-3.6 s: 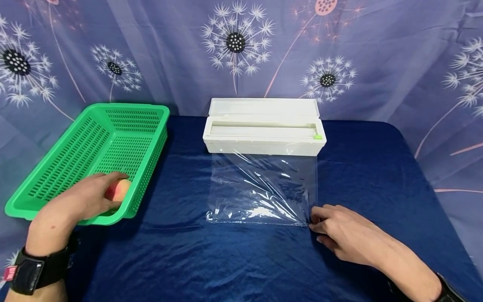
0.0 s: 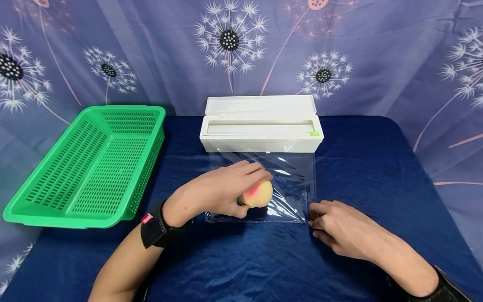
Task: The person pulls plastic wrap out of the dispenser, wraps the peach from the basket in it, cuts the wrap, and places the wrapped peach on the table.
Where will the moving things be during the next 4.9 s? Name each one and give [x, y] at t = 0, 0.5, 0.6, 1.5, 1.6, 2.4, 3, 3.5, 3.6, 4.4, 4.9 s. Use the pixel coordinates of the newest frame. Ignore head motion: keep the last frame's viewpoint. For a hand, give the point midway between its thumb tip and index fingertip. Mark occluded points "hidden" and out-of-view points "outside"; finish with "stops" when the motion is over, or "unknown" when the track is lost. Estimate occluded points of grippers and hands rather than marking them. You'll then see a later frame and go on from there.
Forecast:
clear plastic wrap sheet: [263, 177] [273, 180] [274, 181] [275, 182] [275, 183] [275, 183] [275, 184] [276, 184] [275, 184] [275, 181] [272, 177]
left hand: [262, 195] [266, 192] [266, 192] [267, 190] [268, 190] [262, 200] [262, 218] [262, 221] [262, 221] [261, 209] [262, 204]
right hand: [316, 235] [316, 236] [316, 235] [314, 234] [314, 234] [313, 234] [314, 235] [314, 235] [314, 234] [309, 224] [298, 207]

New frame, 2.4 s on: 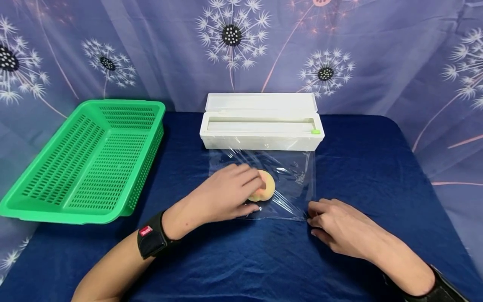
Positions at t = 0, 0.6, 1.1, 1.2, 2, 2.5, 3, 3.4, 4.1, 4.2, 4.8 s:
clear plastic wrap sheet: [275, 181] [275, 182] [276, 182] [276, 182] [275, 179] [273, 175] [258, 165] [258, 161] stops
left hand: [263, 199] [262, 216] [262, 220] [262, 219] [262, 207] [263, 202] [262, 200] [264, 192] [260, 190] [261, 189] [258, 183]
right hand: [313, 233] [314, 234] [314, 234] [314, 233] [309, 222] [299, 206] [274, 192] [263, 190] [262, 183] stops

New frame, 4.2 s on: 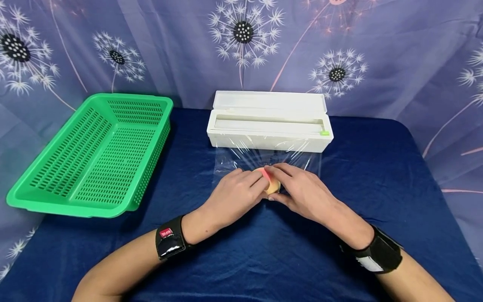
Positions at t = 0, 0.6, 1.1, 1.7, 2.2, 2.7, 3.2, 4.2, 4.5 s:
yellow-pink peach: [266, 181] [266, 181] [264, 181] [264, 179] [263, 178] [264, 174] [263, 172] [265, 170] [265, 169]
clear plastic wrap sheet: [266, 160] [266, 159] [267, 158] [267, 157] [265, 156] [270, 164] [269, 165] [273, 169] [274, 169]
left hand: [268, 189] [265, 184] [265, 181] [265, 177] [264, 174] [265, 167] [266, 164] [272, 176] [270, 178]
right hand: [270, 183] [270, 182] [270, 179] [269, 177] [269, 174] [269, 170] [270, 166] [272, 163] [273, 162]

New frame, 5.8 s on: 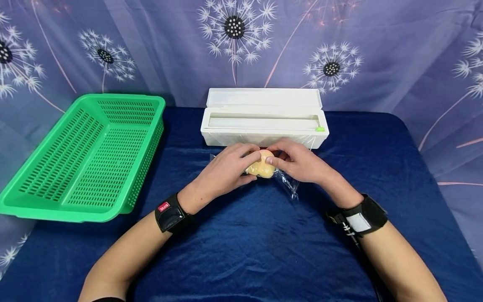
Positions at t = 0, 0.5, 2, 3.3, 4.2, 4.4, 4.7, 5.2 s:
clear plastic wrap sheet: [265, 165] [263, 163] [262, 158] stops
left hand: [262, 169] [261, 168] [260, 158] [261, 153] stops

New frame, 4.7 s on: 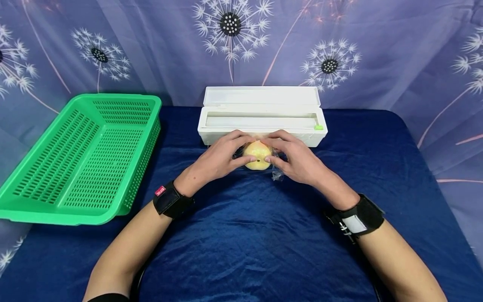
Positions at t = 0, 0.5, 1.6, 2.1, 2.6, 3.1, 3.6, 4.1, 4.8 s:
right hand: [265, 150] [271, 149] [267, 146] [263, 159] unknown

